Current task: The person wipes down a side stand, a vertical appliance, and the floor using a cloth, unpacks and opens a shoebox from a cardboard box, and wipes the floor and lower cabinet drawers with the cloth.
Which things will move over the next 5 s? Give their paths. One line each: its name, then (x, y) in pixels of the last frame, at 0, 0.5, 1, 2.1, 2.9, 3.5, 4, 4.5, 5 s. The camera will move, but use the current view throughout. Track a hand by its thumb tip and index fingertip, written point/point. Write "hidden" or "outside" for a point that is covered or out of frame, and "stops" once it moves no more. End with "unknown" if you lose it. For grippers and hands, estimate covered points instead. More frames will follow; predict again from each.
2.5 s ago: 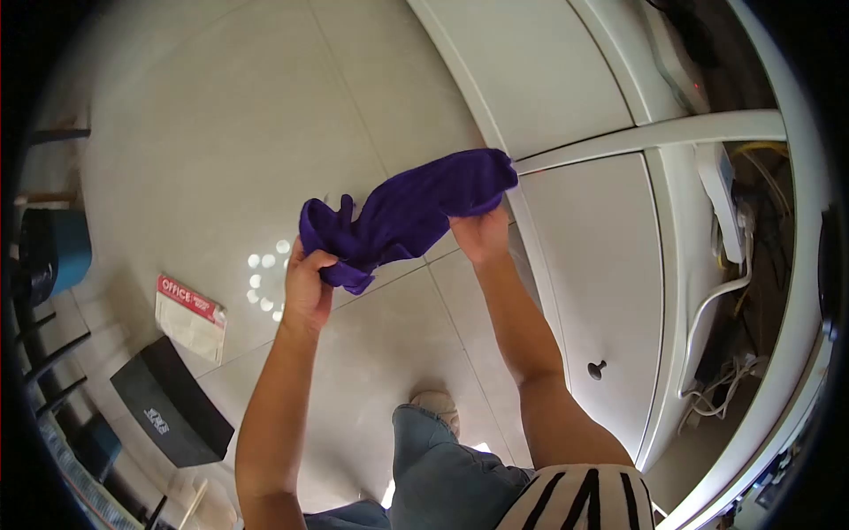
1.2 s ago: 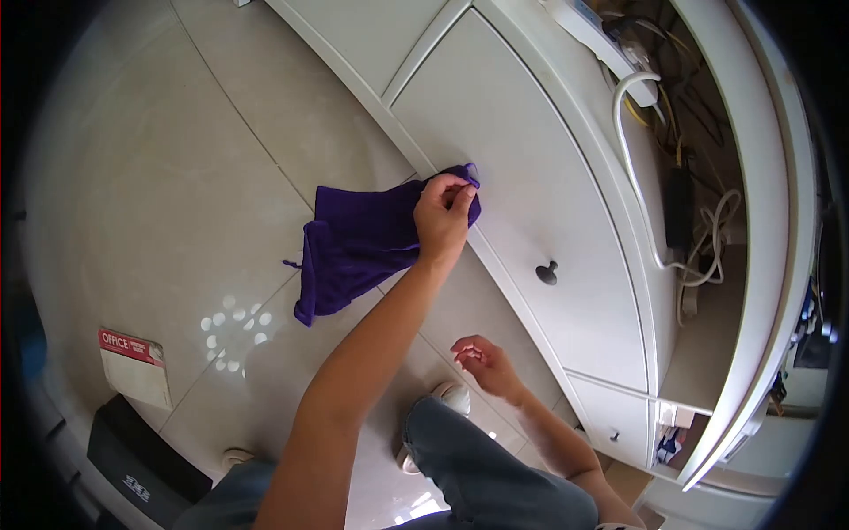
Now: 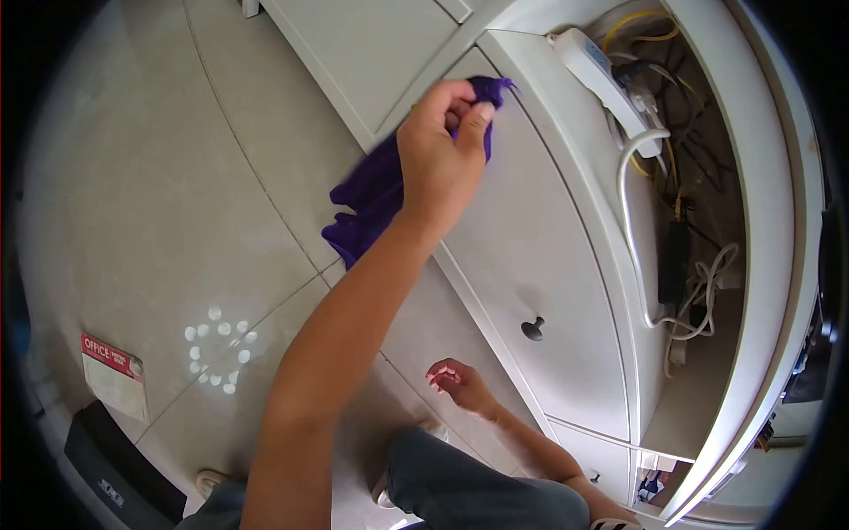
purple cloth: (381, 185) (445, 286) (401, 243) (403, 298) (423, 382) (474, 408) (556, 371) (562, 358) (551, 387)
left hand: (490, 106)/(479, 104) (528, 317)/(546, 320) (391, 144)/(385, 135) (439, 356)/(430, 350) (503, 414)/(511, 409) (445, 416)/(471, 396) (543, 416)/(542, 383) (547, 419)/(546, 393) (538, 418)/(545, 384)
right hand: (437, 377)/(429, 373) (421, 385)/(412, 378) (439, 391)/(432, 389) (410, 336)/(416, 309) (442, 414)/(437, 407) (523, 415)/(513, 412) (558, 385)/(570, 376) (555, 380)/(568, 364) (560, 391)/(571, 382)

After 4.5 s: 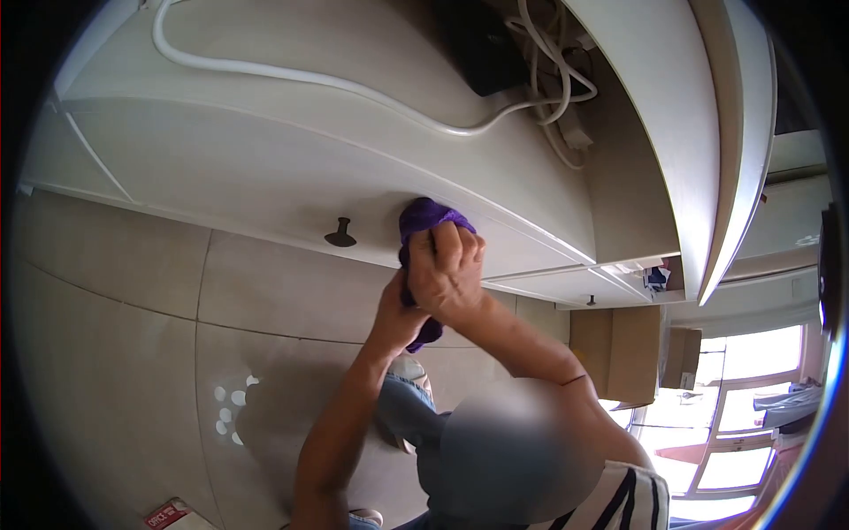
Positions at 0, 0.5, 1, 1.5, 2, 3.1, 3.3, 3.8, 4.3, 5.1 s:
purple cloth: (419, 232) (437, 266) (414, 259) (370, 211) (439, 280) (404, 297) (331, 293) (160, 287) (119, 384) (67, 329)
left hand: (455, 304)/(441, 273) (450, 305)/(436, 263) (431, 310)/(413, 276) (429, 295)/(415, 262) (439, 312)/(434, 275) (410, 321)/(401, 298) (354, 302)/(338, 284) (170, 288)/(166, 279) (93, 361)/(93, 357) (51, 249)/(56, 241)
right hand: (423, 263)/(422, 238) (448, 265)/(450, 250) (407, 265)/(399, 234) (381, 249)/(362, 209) (455, 270)/(458, 259) (407, 287)/(406, 274) (326, 277)/(316, 257) (131, 241)/(117, 220) (101, 325)/(87, 316) (89, 100)/(90, 106)

